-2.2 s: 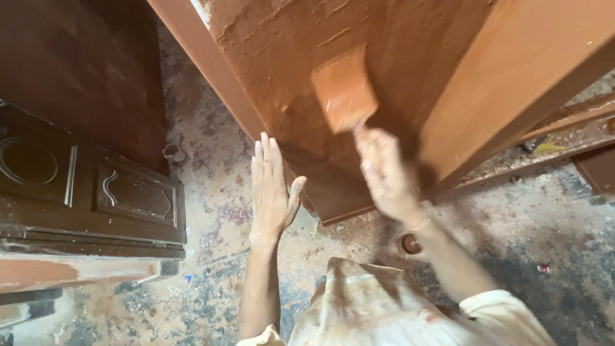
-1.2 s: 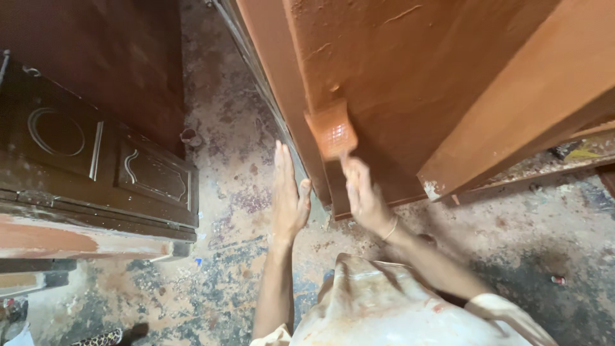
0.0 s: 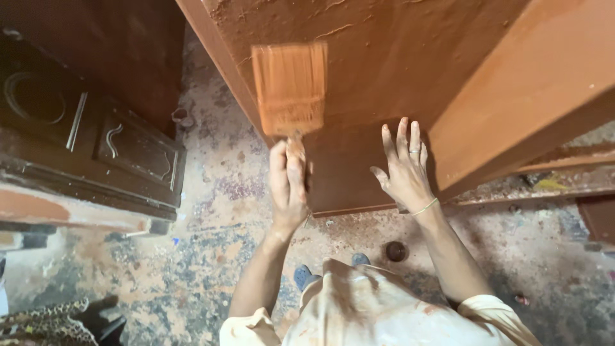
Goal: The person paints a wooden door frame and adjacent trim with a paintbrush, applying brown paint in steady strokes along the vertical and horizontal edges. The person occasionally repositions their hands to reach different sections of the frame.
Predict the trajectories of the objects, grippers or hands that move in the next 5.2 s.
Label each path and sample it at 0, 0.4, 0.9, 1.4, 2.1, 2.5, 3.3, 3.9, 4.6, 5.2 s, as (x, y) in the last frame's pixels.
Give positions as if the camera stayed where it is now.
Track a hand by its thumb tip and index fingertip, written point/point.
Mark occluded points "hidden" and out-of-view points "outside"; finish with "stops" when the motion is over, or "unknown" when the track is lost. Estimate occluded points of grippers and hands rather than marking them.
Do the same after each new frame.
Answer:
wide paintbrush coated in orange-brown paint: (292, 115) (302, 180) (300, 123) (334, 191) (356, 153) (365, 160) (385, 170) (427, 75) (365, 132) (338, 191)
left hand: (293, 159)/(300, 152) (304, 202)/(308, 195) (304, 185)/(291, 148) (337, 208)/(338, 194) (355, 182)/(350, 163) (361, 192)/(360, 173) (379, 190)/(380, 178) (405, 134)/(401, 100) (354, 175)/(354, 150) (341, 210)/(336, 198)
right hand: (373, 170)/(387, 126) (374, 172)/(385, 130) (370, 171)/(379, 129) (375, 171)/(382, 142) (385, 169)/(396, 163) (395, 173)/(402, 163) (400, 194)/(402, 187) (407, 204)/(414, 192) (394, 171)/(411, 127) (383, 182)/(391, 141)

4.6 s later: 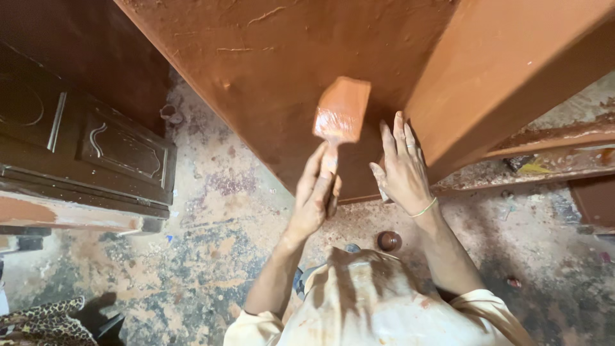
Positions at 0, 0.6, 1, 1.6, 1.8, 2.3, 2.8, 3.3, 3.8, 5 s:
wide paintbrush coated in orange-brown paint: (337, 127) (321, 187) (273, 127) (267, 184) (245, 158) (255, 164) (226, 140) (257, 164) (247, 167) (297, 75)
left hand: (327, 171)/(328, 146) (324, 205)/(320, 193) (277, 186)/(265, 151) (271, 209)/(265, 193) (245, 203)/(240, 176) (255, 191)/(250, 173) (227, 186)/(221, 160) (254, 190)/(250, 173) (256, 205)/(244, 182) (257, 160)/(223, 125)
right hand: (372, 166)/(385, 121) (362, 177)/(368, 135) (345, 179)/(350, 137) (324, 187)/(328, 146) (311, 189)/(314, 147) (297, 190)/(303, 149) (294, 192)/(301, 152) (299, 191)/(308, 152) (286, 193)/(283, 174) (328, 120)/(314, 99)

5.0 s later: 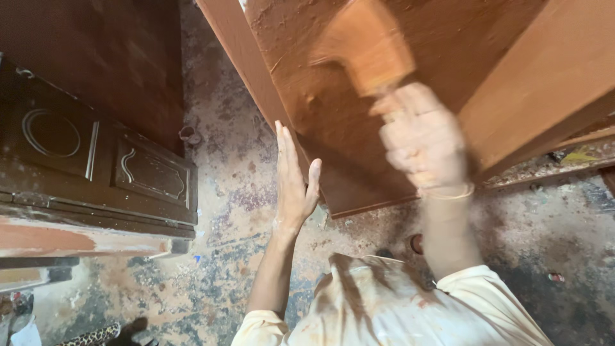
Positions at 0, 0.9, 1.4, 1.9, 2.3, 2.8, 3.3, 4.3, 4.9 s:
wide paintbrush coated in orange-brown paint: (381, 69) (461, 124) (476, 111) (451, 130) (439, 100) (410, 144) (379, 140) (323, 149) (369, 98)
left hand: (317, 161)/(283, 128) (324, 156)/(294, 125) (326, 167)/(299, 136) (324, 168)/(300, 137) (325, 169)/(298, 138) (324, 169)/(300, 140) (322, 170)/(299, 141) (296, 168)/(280, 143) (307, 164)/(295, 138)
right hand: (416, 111)/(398, 92) (468, 161)/(464, 128) (466, 148)/(478, 117) (454, 167)/(455, 139) (441, 146)/(440, 113) (417, 177)/(415, 151) (383, 178)/(379, 151) (335, 188)/(325, 160) (385, 170)/(388, 124)

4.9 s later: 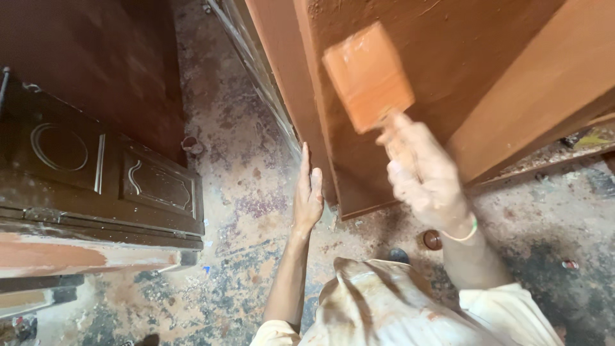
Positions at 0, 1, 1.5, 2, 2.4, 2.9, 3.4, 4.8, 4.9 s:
wide paintbrush coated in orange-brown paint: (380, 101) (451, 86) (380, 191) (396, 143) (360, 211) (350, 210) (449, 192) (398, 207) (433, 203)
left hand: (318, 170)/(303, 145) (330, 177)/(317, 154) (326, 177)/(314, 154) (324, 172)/(308, 144) (314, 162)/(290, 123) (334, 187)/(333, 140) (371, 193)/(381, 146) (384, 195)/(393, 148) (385, 193)/(394, 146)
right hand: (399, 171)/(400, 125) (455, 148)/(469, 106) (383, 218)/(383, 195) (394, 203)/(408, 162) (359, 251)/(367, 224) (332, 249)/(346, 225) (398, 219)/(422, 200) (380, 238)/(393, 220) (406, 241)/(424, 216)

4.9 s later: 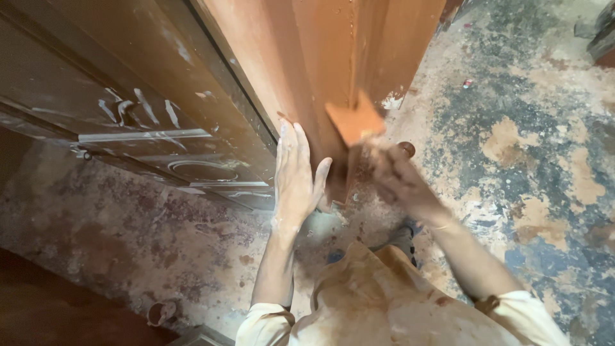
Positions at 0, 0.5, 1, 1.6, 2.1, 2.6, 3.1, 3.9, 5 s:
wide paintbrush coated in orange-brown paint: (362, 130) (354, 149) (358, 135) (343, 92) (342, 177) (384, 66) (344, 171) (352, 124) (352, 102)
left hand: (327, 160)/(295, 125) (326, 160)/(298, 126) (322, 157)/(295, 124) (321, 157)/(296, 126) (316, 156)/(297, 122) (314, 153)/(296, 121) (315, 158)/(294, 125) (315, 159)/(305, 121) (310, 165)/(303, 126)
right hand: (377, 172)/(368, 144) (364, 182)/(358, 160) (375, 184)/(364, 153) (363, 142)/(355, 110) (355, 197)/(348, 181) (389, 157)/(396, 97) (348, 205)/(345, 183) (356, 180)/(362, 143) (354, 169)/(359, 133)

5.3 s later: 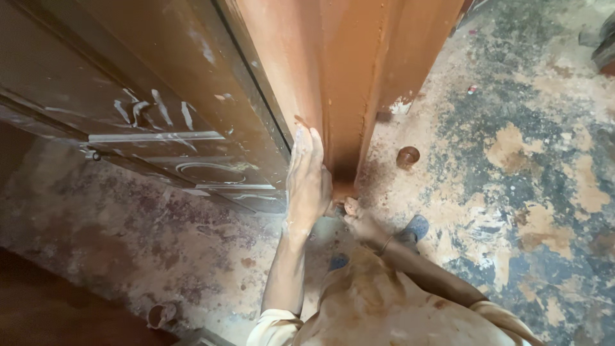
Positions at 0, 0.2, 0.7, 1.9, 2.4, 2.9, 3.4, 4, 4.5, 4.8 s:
wide paintbrush coated in orange-brown paint: (345, 195) (338, 184) (367, 106) (345, 134) (345, 178) (375, 133) (352, 175) (370, 100) (350, 197) (356, 129)
left hand: (316, 169)/(311, 129) (314, 172)/(310, 131) (311, 171)/(306, 134) (312, 168)/(300, 129) (310, 170)/(295, 130) (316, 168)/(297, 130) (313, 167)/(292, 127) (314, 165)/(289, 125) (314, 167)/(286, 128) (310, 165)/(284, 127)
right hand: (343, 214)/(336, 200) (352, 210)/(345, 191) (404, 163)/(398, 127) (372, 167)/(364, 153) (360, 196)/(355, 187) (400, 166)/(385, 163) (366, 205)/(361, 192) (386, 149)/(384, 133) (355, 208)/(354, 204) (387, 174)/(379, 155)

